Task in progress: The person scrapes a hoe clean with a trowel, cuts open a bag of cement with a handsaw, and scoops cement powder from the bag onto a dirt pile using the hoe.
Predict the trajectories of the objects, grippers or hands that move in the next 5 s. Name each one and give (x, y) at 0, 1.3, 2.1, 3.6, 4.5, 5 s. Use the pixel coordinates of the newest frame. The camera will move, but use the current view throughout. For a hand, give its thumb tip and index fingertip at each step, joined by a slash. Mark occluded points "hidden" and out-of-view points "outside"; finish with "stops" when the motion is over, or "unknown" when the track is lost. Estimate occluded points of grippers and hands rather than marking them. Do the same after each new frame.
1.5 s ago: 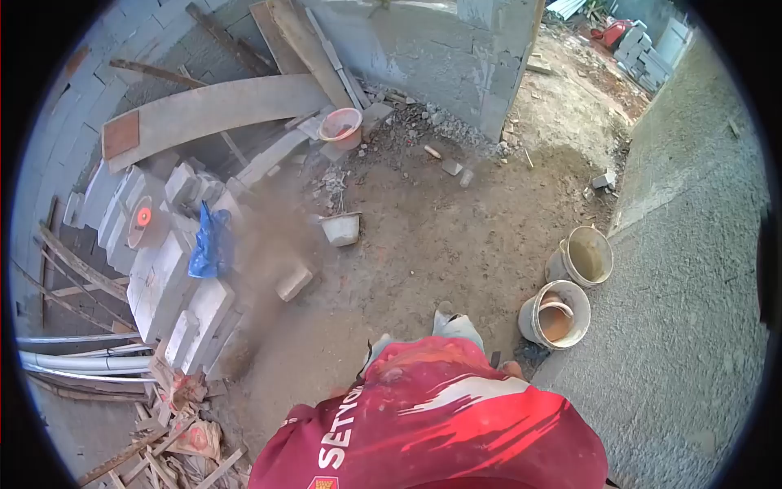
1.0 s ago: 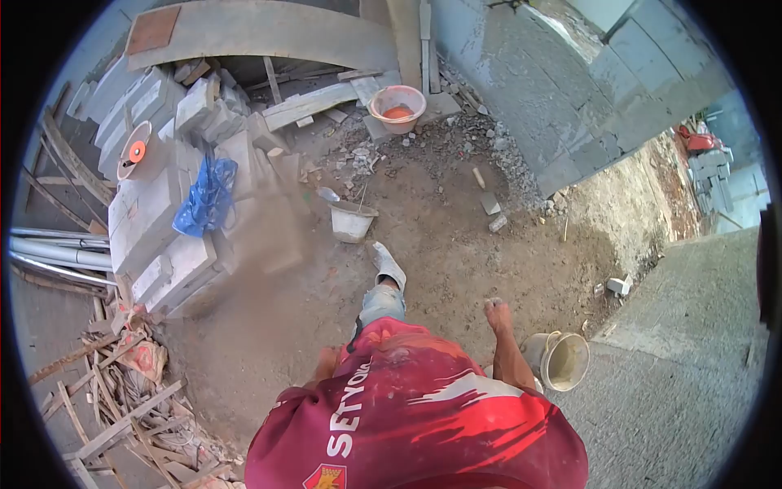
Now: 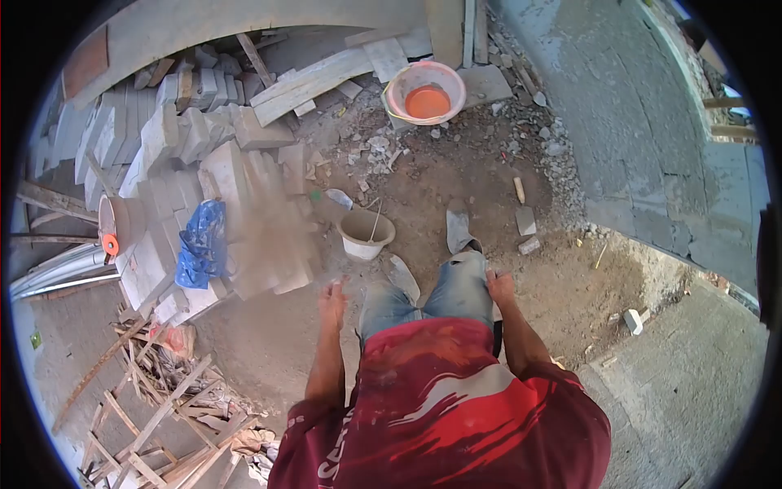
hoe with a long wooden handle: (275, 213) (288, 247) (328, 212) (343, 245) (330, 240) (331, 240)
steel trowel with a wooden handle: (524, 211) (524, 211) (524, 211) (435, 223) (402, 203) (389, 201)
small grey bucket with a wire handle: (365, 233) (404, 183) (436, 172) stops
left hand: (336, 281)/(335, 281) (262, 244)/(264, 252) (314, 230)/(293, 221) (312, 244)/(308, 249) (298, 244)/(297, 249) (296, 242)/(294, 248)
right hand: (486, 269)/(490, 278) (400, 199)/(403, 201) (501, 220)/(495, 224) (449, 248)/(457, 241) (396, 237)/(403, 231) (391, 234)/(398, 226)

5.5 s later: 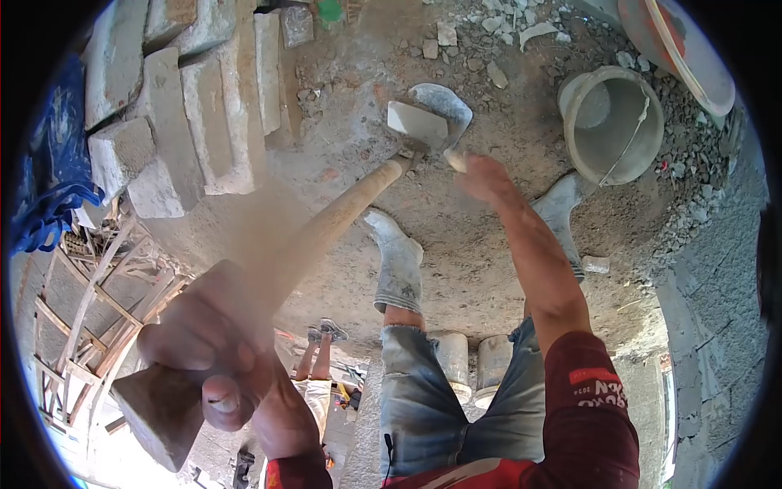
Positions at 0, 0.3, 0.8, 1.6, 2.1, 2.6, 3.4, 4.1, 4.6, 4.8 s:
hoe with a long wooden handle: (328, 224) (340, 215) (352, 216) (353, 210) (352, 208) (352, 208) (372, 222) (374, 229) (375, 219) (385, 218)
steel trowel with a wooden handle: (428, 134) (424, 145) (476, 123) (504, 146) (458, 137) (454, 146) (430, 153) (426, 144) (442, 110) (435, 156)
left hand: (219, 406)/(214, 369) (215, 403)/(207, 364) (212, 396)/(213, 361) (179, 376)/(194, 347) (183, 382)/(197, 345) (198, 391)/(207, 351) (238, 414)/(230, 367) (262, 423)/(249, 377) (249, 406)/(248, 370) (236, 401)/(247, 370)
right hand: (459, 178)/(470, 162) (451, 207)/(463, 187) (456, 187)/(473, 182) (484, 212)/(499, 207) (476, 204)/(489, 187) (480, 202)/(493, 185) (462, 196)/(473, 184) (452, 199)/(463, 185) (452, 190)/(467, 178) (452, 204)/(468, 196)

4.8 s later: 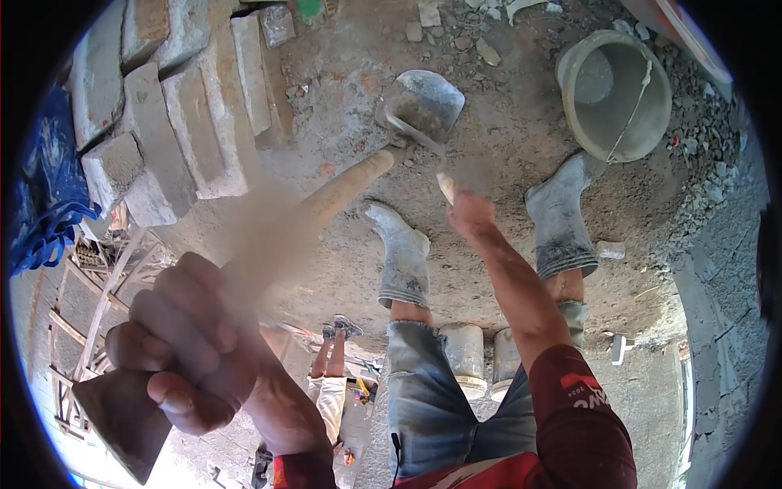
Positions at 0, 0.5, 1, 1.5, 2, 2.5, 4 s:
hoe with a long wooden handle: (316, 209) (384, 203) (340, 209) (328, 222) (335, 217) (333, 220) (376, 302)
steel trowel with a wooden handle: (425, 141) (598, 136) (539, 125) (532, 149) (456, 138) (466, 130) (490, 166)
left hand: (157, 403)/(179, 375) (135, 341)/(174, 375) (135, 311)/(156, 324) (148, 335)/(153, 332) (143, 330)/(172, 347) (151, 331)/(178, 351) (397, 435)/(374, 441)
right hand: (451, 192)/(468, 181) (515, 201)/(532, 197) (461, 197)/(480, 194) (457, 193)/(471, 193) (452, 190)/(469, 186) (450, 196)/(459, 198) (480, 219)/(494, 218)

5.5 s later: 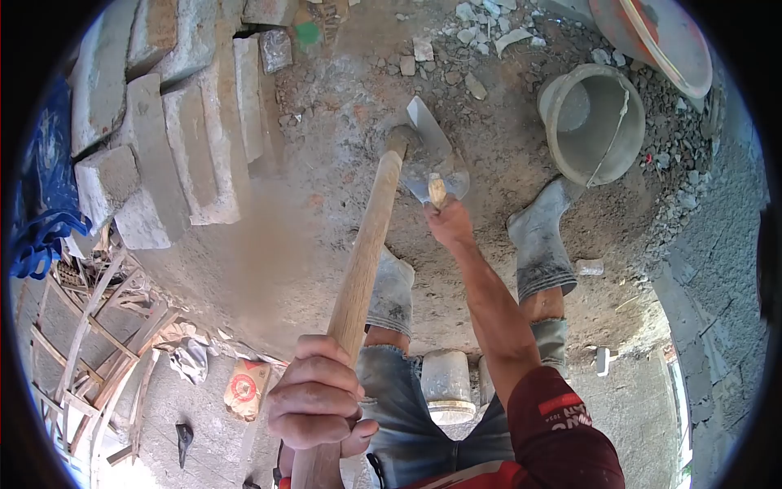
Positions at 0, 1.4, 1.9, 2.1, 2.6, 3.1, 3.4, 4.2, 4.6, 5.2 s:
hoe with a long wooden handle: (370, 238) (367, 236) (368, 235) (369, 231) (367, 227) (365, 222) (362, 220) (414, 276) (524, 336) outside
steel trowel with a wooden handle: (434, 142) (483, 120) (428, 138) (447, 137) (429, 124) (446, 128) (454, 123) (478, 192) (619, 219) (698, 222)
left hand: (391, 428)/(344, 429) (362, 425)/(323, 418) (362, 420)/(324, 419) (359, 423)/(323, 417) (353, 421)/(321, 416) (346, 421)/(318, 415) (338, 418)/(311, 412) (425, 417)/(380, 413) (525, 416)/(528, 407) outside
right hand: (431, 201)/(446, 202) (441, 193)/(453, 192) (430, 205)/(446, 204) (428, 210)/(443, 204) (428, 201)/(444, 199) (420, 202)/(437, 201) (426, 202)/(435, 207) (470, 251)/(483, 261) (610, 317)/(614, 302) (691, 256)/(676, 256)

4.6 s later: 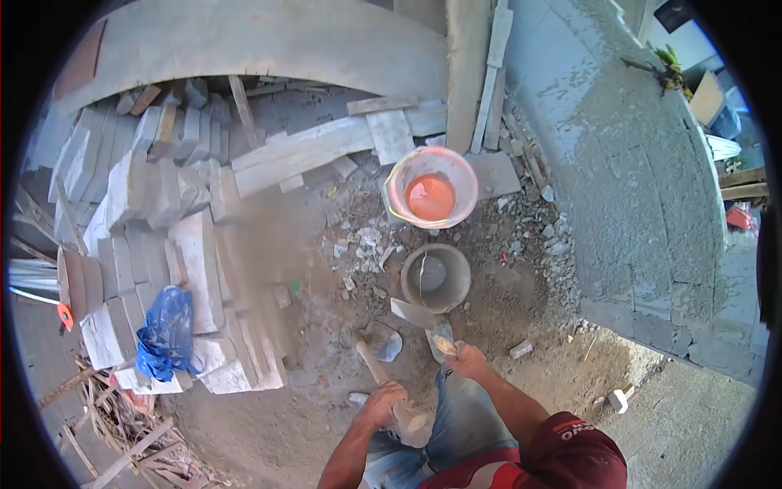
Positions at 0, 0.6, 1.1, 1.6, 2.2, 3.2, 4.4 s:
hoe with a long wooden handle: (376, 370) (357, 423) outside outside outside (269, 486) outside
steel trowel with a wooden handle: (422, 320) (458, 290) (446, 294) hidden hidden hidden hidden
left hand: (409, 409)/(403, 402) (322, 403)/(324, 408) outside outside outside outside outside
right hand: (444, 359)/(457, 353) (463, 306)/(464, 311) (459, 295)/(474, 300) (380, 360)/(391, 357) (283, 474)/(305, 484) (253, 483)/(255, 482) outside

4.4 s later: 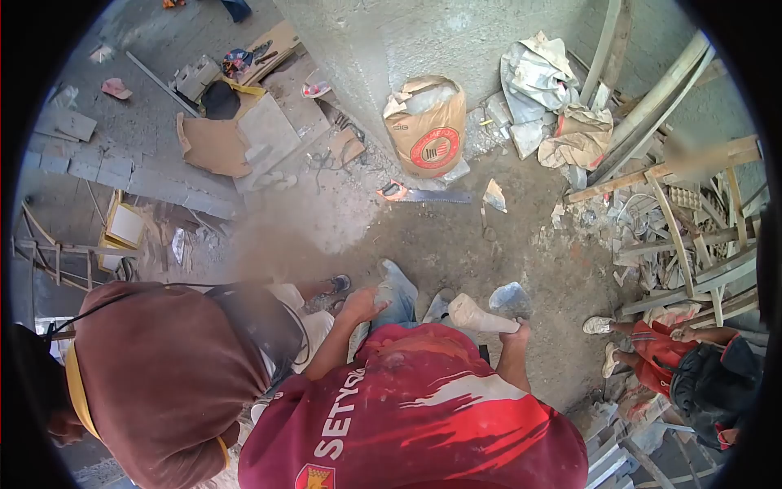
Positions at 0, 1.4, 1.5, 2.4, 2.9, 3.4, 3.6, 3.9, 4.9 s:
hoe with a long wooden handle: (503, 325) (517, 278) (519, 272) (514, 259) (513, 258) (492, 239) (474, 226) (476, 203) (498, 227)
handsaw with an orange handle: (422, 194) (422, 194) (434, 192) (441, 190) (391, 143) (364, 123) hidden hidden hidden
left hand: (386, 302)/(374, 293) (376, 195)/(370, 190) (382, 190)/(377, 185) (392, 197)/(388, 198) (364, 166)/(364, 174) (346, 142)/(349, 141) (349, 144)/(352, 143) (350, 142)/(351, 140) (457, 86)/(458, 88)
right hand: (517, 318)/(513, 309) (518, 274)/(516, 276) (517, 269)/(516, 272) (510, 256)/(511, 260) (509, 247)/(507, 252) (489, 230)/(486, 238) (476, 216)/(473, 222) (475, 196)/(474, 204) (490, 230)/(499, 235)

